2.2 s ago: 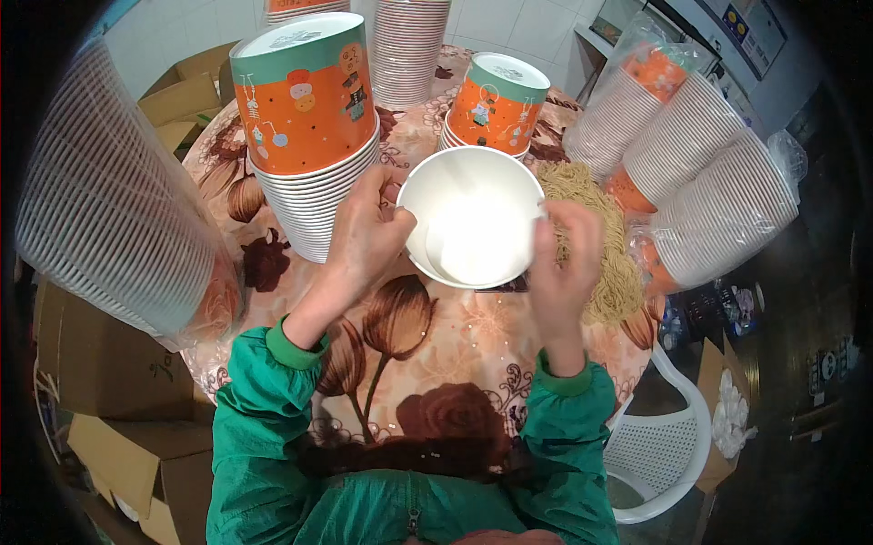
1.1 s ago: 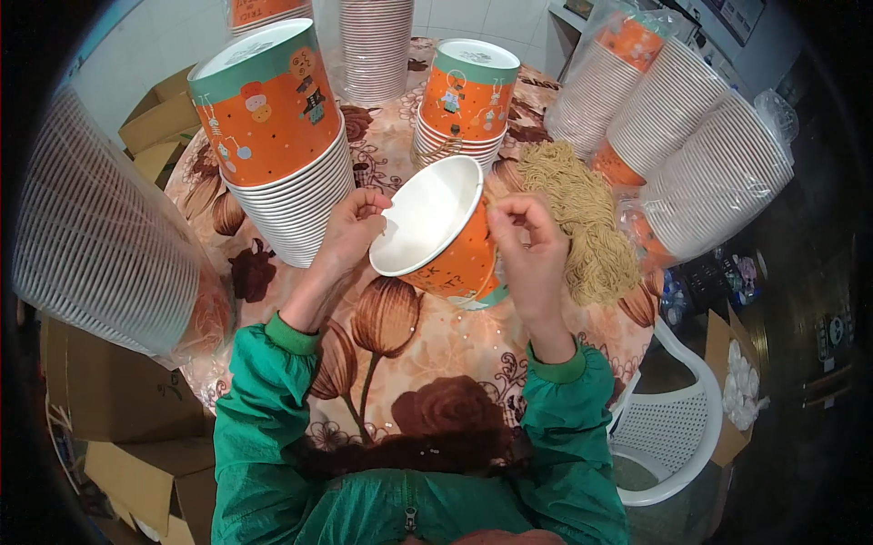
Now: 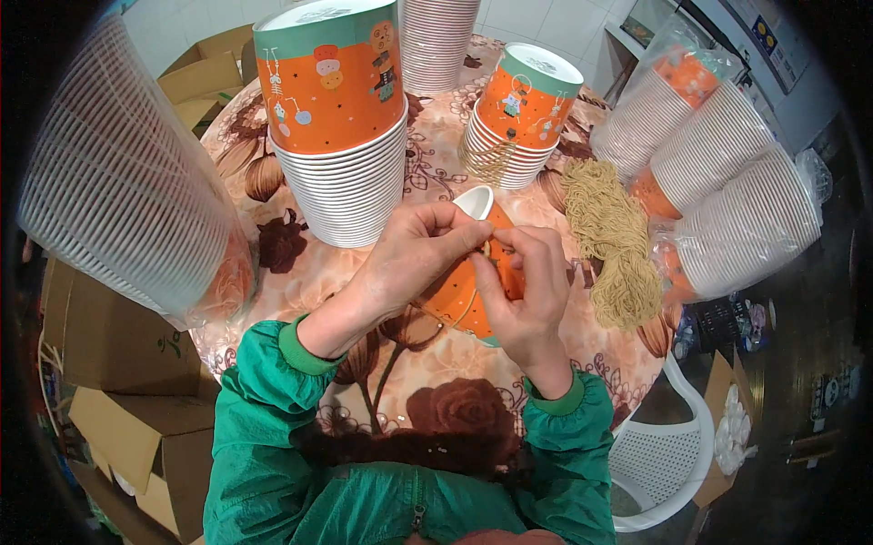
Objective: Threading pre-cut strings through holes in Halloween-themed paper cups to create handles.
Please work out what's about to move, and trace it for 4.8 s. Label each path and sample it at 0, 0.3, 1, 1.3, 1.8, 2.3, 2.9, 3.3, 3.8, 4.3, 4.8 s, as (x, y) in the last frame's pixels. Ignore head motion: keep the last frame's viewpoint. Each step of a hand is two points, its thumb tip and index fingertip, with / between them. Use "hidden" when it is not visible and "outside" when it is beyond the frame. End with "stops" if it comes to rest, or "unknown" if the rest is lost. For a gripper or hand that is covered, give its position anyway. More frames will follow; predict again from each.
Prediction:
orange and green Halloween paper cup: (471, 270) (478, 270) (487, 266) (486, 262) (490, 224) (492, 217) (489, 194) (458, 183) (482, 172) (479, 202) (538, 100)
tan twine string: (483, 253) (500, 259) (499, 252) (497, 249) (473, 222) hidden hidden hidden (457, 282) hidden hidden
left hand: (487, 227)/(486, 237) (490, 259)/(492, 250) (482, 251)/(487, 240) (485, 242)/(489, 226) (448, 193)/(457, 183) (423, 189)/(454, 181) (421, 190)/(454, 181) (400, 179)/(430, 161) (425, 178)/(457, 187) (433, 184)/(461, 181) (461, 76)/(485, 83)
right hand: (481, 260)/(502, 235) (512, 247)/(517, 238) (520, 251)/(526, 243) (518, 252)/(524, 239) (490, 258)/(523, 219) (581, 235)/(586, 207) (554, 221)/(541, 212) (552, 226)/(528, 215) (567, 228)/(550, 210) (551, 248)/(536, 250) (587, 148)/(575, 150)

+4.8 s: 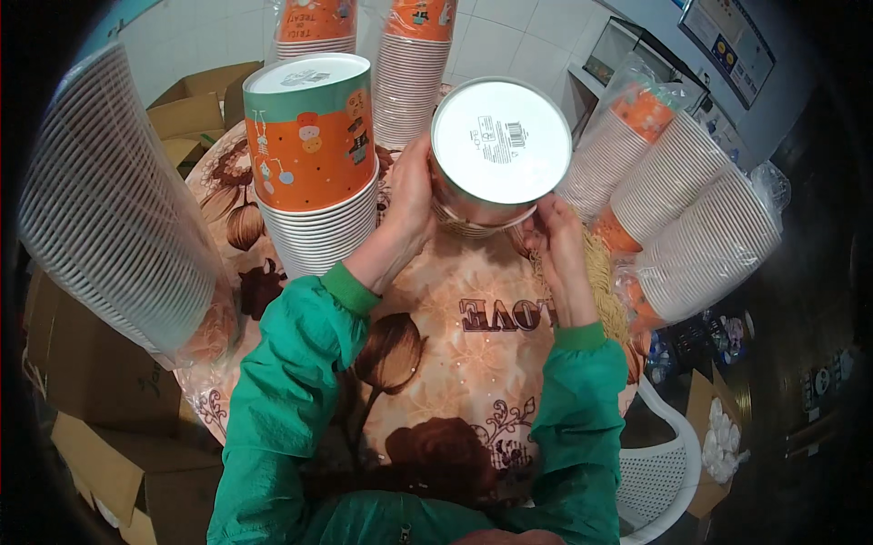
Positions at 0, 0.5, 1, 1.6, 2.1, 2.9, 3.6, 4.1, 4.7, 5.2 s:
orange and green Halloween paper cup: (498, 153) (505, 101) (519, 103) (506, 116) (499, 123) (496, 140) (494, 142) (497, 142) (495, 143) (489, 143)
left hand: (427, 133)/(448, 139) (472, 125)/(439, 82) (470, 110)/(465, 87) (458, 112)/(458, 103) (455, 113)/(472, 115) (448, 130)/(461, 128) (447, 135)/(457, 130) (452, 135)/(460, 130) (449, 139)/(456, 133) (418, 174)/(418, 184)
right hand: (545, 195)/(533, 198) (538, 143)/(534, 144) (548, 139)/(548, 125) (538, 146)/(534, 133) (530, 156)/(526, 144) (521, 178)/(522, 169) (519, 183)/(523, 175) (520, 184)/(527, 175) (519, 186)/(523, 178) (510, 220)/(513, 215)

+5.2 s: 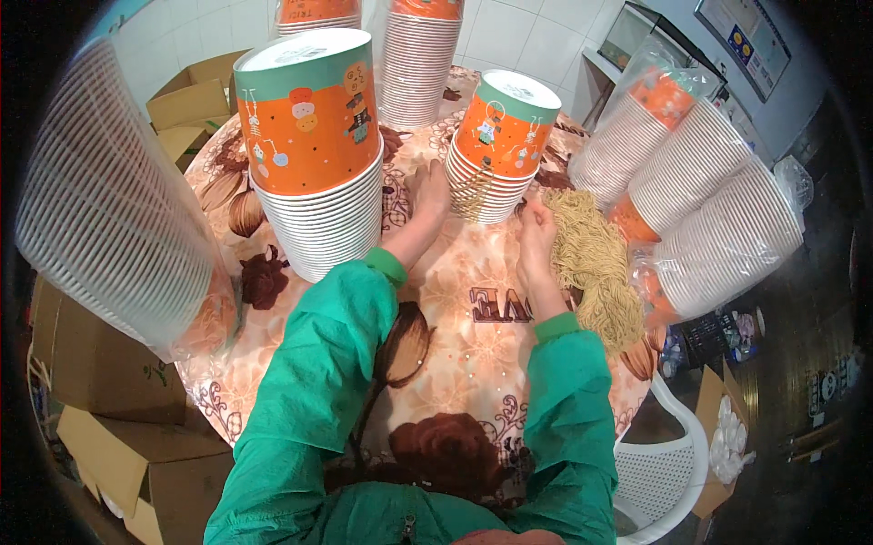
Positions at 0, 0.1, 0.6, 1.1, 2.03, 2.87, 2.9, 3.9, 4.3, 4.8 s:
orange and green Halloween paper cup: (308, 112) (308, 112) (308, 112) (308, 112) (314, 115) (298, 76) (307, 67) (504, 215) (482, 221) (487, 245)
left hand: (431, 157)/(431, 168) (441, 169)/(439, 179) (385, 153)/(405, 124) (302, 78)/(299, 38) (309, 65)/(305, 60) (309, 9)/(309, 17) (294, 7)/(298, 12) (419, 178)/(436, 182) (420, 224)/(437, 220) (429, 240)/(438, 240)
right hand: (527, 206)/(529, 202) (517, 220)/(517, 215) (444, 264)/(443, 253) (382, 295)/(388, 244) (363, 231)/(353, 183) (373, 225)/(360, 182) (370, 226)/(357, 183) (447, 290)/(449, 255) (503, 284)/(519, 269) (515, 293)/(541, 262)

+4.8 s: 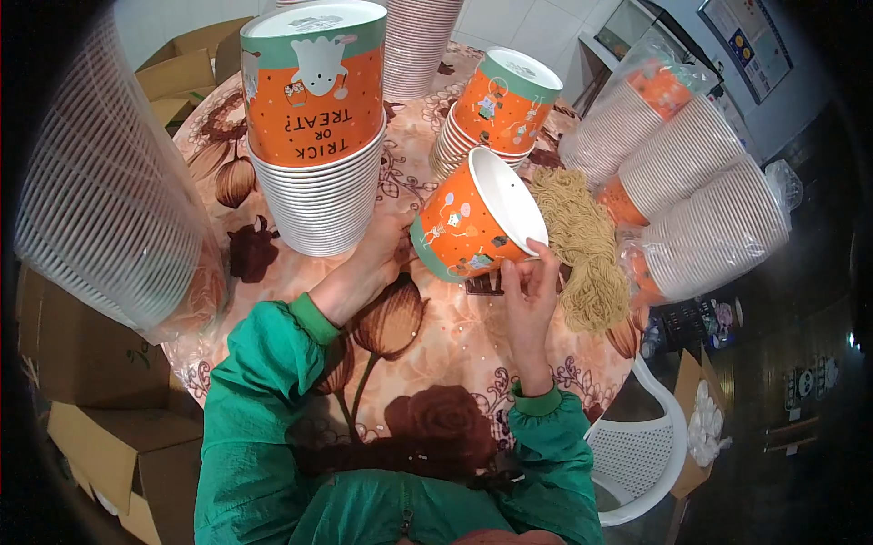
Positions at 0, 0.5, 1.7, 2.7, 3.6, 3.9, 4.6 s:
orange and green Halloween paper cup: (477, 218) (497, 218) (467, 267) (472, 231) (477, 234) (479, 234) (492, 217)
left hand: (419, 212)/(427, 212) (460, 237)/(474, 211) (466, 251)/(472, 236) (481, 259)/(482, 240) (483, 289)/(489, 260) (473, 273)/(493, 236) (457, 284)/(477, 274)
right hand: (507, 266)/(532, 237) (509, 273)/(520, 260) (486, 289)/(521, 237) (495, 281)/(505, 255) (523, 284)/(528, 256) (526, 269)/(541, 243) (569, 260)/(550, 244)

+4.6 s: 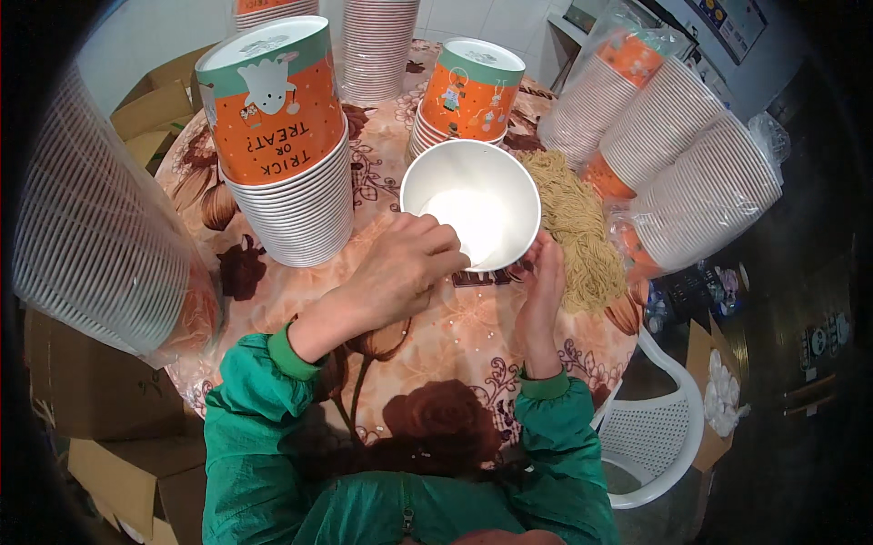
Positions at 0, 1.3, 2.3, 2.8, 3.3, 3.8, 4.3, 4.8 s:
orange and green Halloween paper cup: (471, 207) (473, 232) (454, 212) (467, 218) (465, 201) (471, 200) (443, 209) (456, 203)
left hand: (440, 278)/(458, 265) (450, 252)/(463, 232) (433, 237)/(445, 206) (444, 250)/(459, 227) (431, 249)/(454, 223) (435, 222)/(447, 204) (429, 236)/(448, 212) (439, 230)/(446, 193)
right hand: (554, 242)/(534, 228) (488, 264)/(508, 227) (480, 270)/(511, 219) (517, 249)/(522, 230) (488, 262)/(500, 257) (505, 258)/(508, 248) (493, 257)/(492, 252) (490, 260)/(499, 254)

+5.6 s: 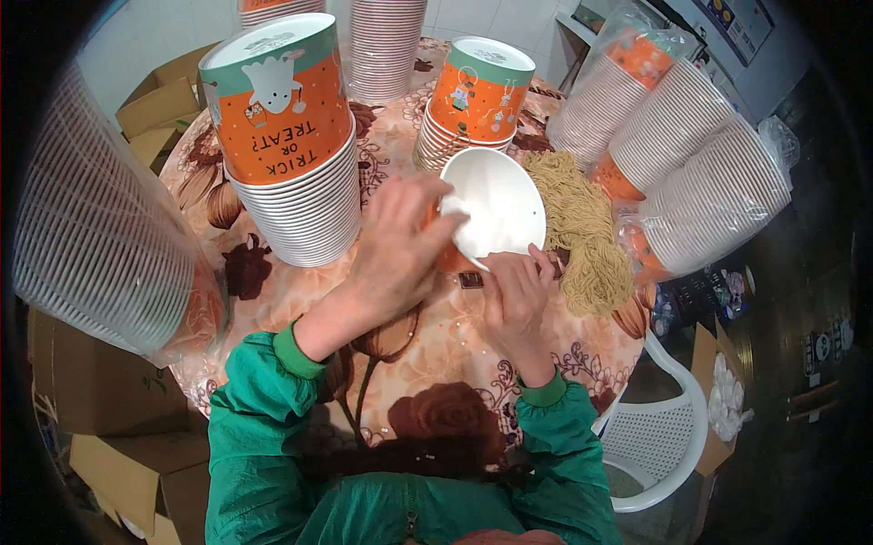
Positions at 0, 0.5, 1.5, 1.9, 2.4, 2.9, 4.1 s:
orange and green Halloween paper cup: (484, 211) (487, 230) (480, 230) (483, 217) (468, 208) (462, 208) (468, 228)
left hand: (448, 249)/(460, 215) (436, 238)/(434, 189) (420, 234)/(427, 177) (438, 236)/(446, 183) (450, 248)/(438, 243) (469, 299)/(489, 254) (452, 242)/(458, 222)
right hand: (489, 273)/(485, 261) (455, 294)/(451, 274) (451, 296)/(444, 279) (476, 286)/(477, 265) (498, 267)/(508, 244) (494, 272)/(492, 256) (460, 287)/(529, 220)

